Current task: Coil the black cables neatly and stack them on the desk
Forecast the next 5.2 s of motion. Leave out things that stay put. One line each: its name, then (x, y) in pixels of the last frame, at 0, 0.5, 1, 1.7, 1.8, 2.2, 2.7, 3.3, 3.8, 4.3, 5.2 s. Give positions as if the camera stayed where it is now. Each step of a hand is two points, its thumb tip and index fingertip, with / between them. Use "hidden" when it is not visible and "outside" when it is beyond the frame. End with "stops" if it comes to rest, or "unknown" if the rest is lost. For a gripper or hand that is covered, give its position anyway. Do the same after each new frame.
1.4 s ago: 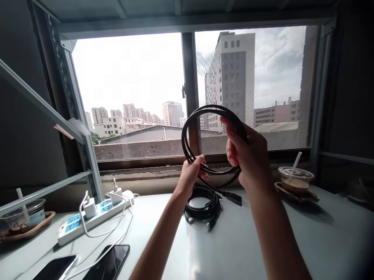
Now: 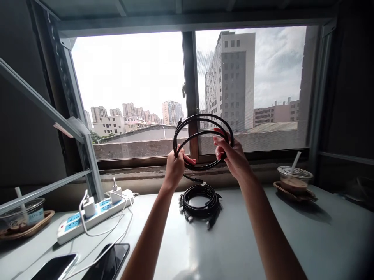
black HDMI cable: (203, 143) (206, 153) (209, 158) (206, 163) (206, 163) (208, 164) (207, 166) (204, 171) (207, 169) (203, 173) (201, 196)
left hand: (183, 148)/(188, 157) (186, 147)/(190, 153) (202, 147)/(197, 152) (188, 146)/(190, 155) (189, 146)/(187, 158) (187, 144)/(189, 142) (197, 143)/(193, 158) (192, 144)/(181, 160) (190, 142)/(197, 152) (189, 169)/(188, 165) (190, 192)/(186, 189)
right hand: (212, 139)/(212, 131) (210, 141)/(214, 124) (214, 138)/(215, 131) (211, 140)/(213, 136) (211, 140)/(213, 137) (209, 139)/(211, 136) (207, 142)/(208, 138) (198, 147)/(198, 138) (204, 142)/(203, 140) (208, 167)/(207, 159) (210, 181)/(212, 182)

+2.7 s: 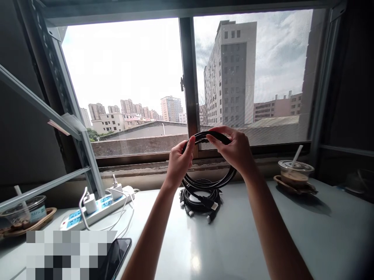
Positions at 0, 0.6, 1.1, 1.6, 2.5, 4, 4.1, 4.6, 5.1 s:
black HDMI cable: (207, 161) (204, 166) (207, 165) (204, 169) (202, 191) stops
left hand: (197, 138)/(193, 153) (192, 139)/(180, 155) (189, 137)/(196, 147) (189, 165)/(188, 161) (190, 188)/(186, 185) (182, 192)/(177, 193) stops
right hand: (207, 136)/(208, 132) (198, 141)/(198, 132) (204, 137)/(203, 135) (208, 162)/(207, 154) (210, 176)/(213, 177) (224, 176)/(222, 177) (219, 178)/(218, 179) (215, 182)/(215, 183) (215, 184)/(218, 188)

